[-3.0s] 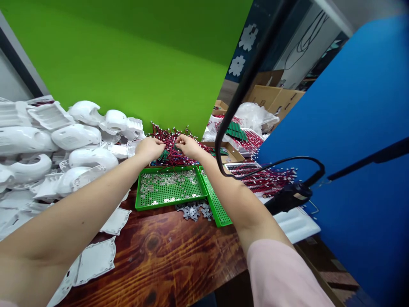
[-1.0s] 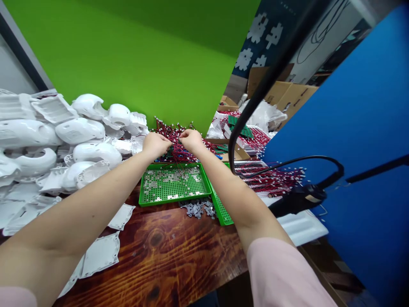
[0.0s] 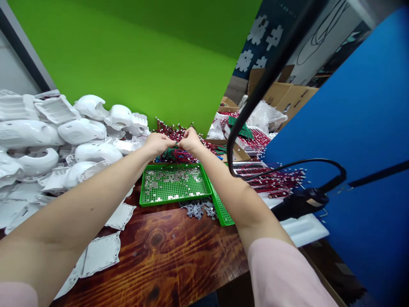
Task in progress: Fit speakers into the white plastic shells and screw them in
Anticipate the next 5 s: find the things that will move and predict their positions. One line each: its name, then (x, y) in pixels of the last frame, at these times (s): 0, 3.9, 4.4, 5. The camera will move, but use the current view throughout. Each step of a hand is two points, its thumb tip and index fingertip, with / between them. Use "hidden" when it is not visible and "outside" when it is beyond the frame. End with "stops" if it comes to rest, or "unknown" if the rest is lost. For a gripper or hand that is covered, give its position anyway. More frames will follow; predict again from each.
white plastic shell: (87, 261) hidden (126, 258) (144, 250)
small round speaker: hidden (306, 212) (187, 251) (190, 242)
right hand: (179, 145)/(184, 135) (313, 221)/(329, 224) (189, 271)/(194, 259) (191, 264)/(187, 251)

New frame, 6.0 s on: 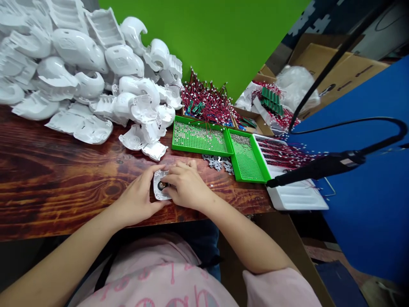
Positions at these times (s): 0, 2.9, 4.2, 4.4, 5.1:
white plastic shell: (163, 185) (213, 170) stops
white plastic shell: (143, 143) hidden hidden (156, 198) (146, 200)
small round speaker: (162, 185) (203, 171) stops
small round speaker: hidden (316, 176) (214, 198) (172, 200) (142, 201)
right hand: (167, 186)/(164, 185) (312, 178)/(321, 181) (212, 202)/(210, 193) (174, 207)/(174, 193) (139, 205)/(142, 199)

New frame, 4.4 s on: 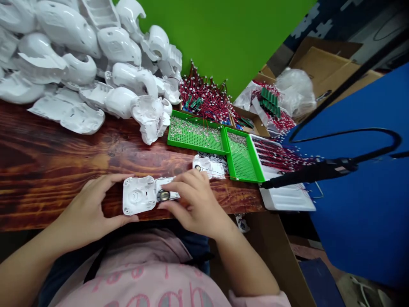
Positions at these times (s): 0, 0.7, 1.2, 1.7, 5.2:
white plastic shell: (148, 194) (138, 196) (136, 195) (139, 192) (176, 158)
small round speaker: (164, 196) (135, 197) (134, 195) (137, 192) (165, 158)
right hand: (165, 204)/(166, 190) (129, 201)/(133, 195) (128, 200)/(137, 194) (135, 198)/(135, 191) (304, 179)/(308, 174)

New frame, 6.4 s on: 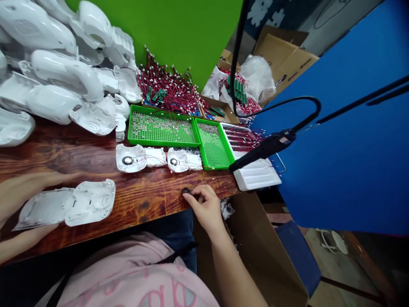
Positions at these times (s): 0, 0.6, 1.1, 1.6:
white plastic shell: hidden hidden (81, 194) (81, 214)
small round speaker: (186, 192) (186, 191) (161, 198) (76, 212)
right hand: (186, 194)/(191, 196) (191, 195)/(183, 185) (166, 204)/(157, 193) (80, 217)/(79, 211)

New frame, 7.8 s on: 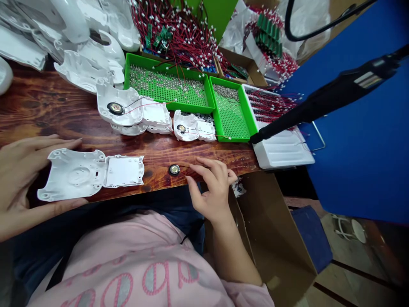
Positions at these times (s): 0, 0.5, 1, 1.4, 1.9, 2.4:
white plastic shell: hidden hidden hidden (86, 178) (82, 180) (75, 180)
small round speaker: (174, 170) (173, 169) (169, 169) (77, 179) (74, 180) (72, 180)
right hand: (190, 177)/(190, 168) (178, 171)/(173, 164) (173, 173)/(171, 167) (82, 185)/(90, 180) (77, 181)/(91, 182) (82, 177)/(88, 183)

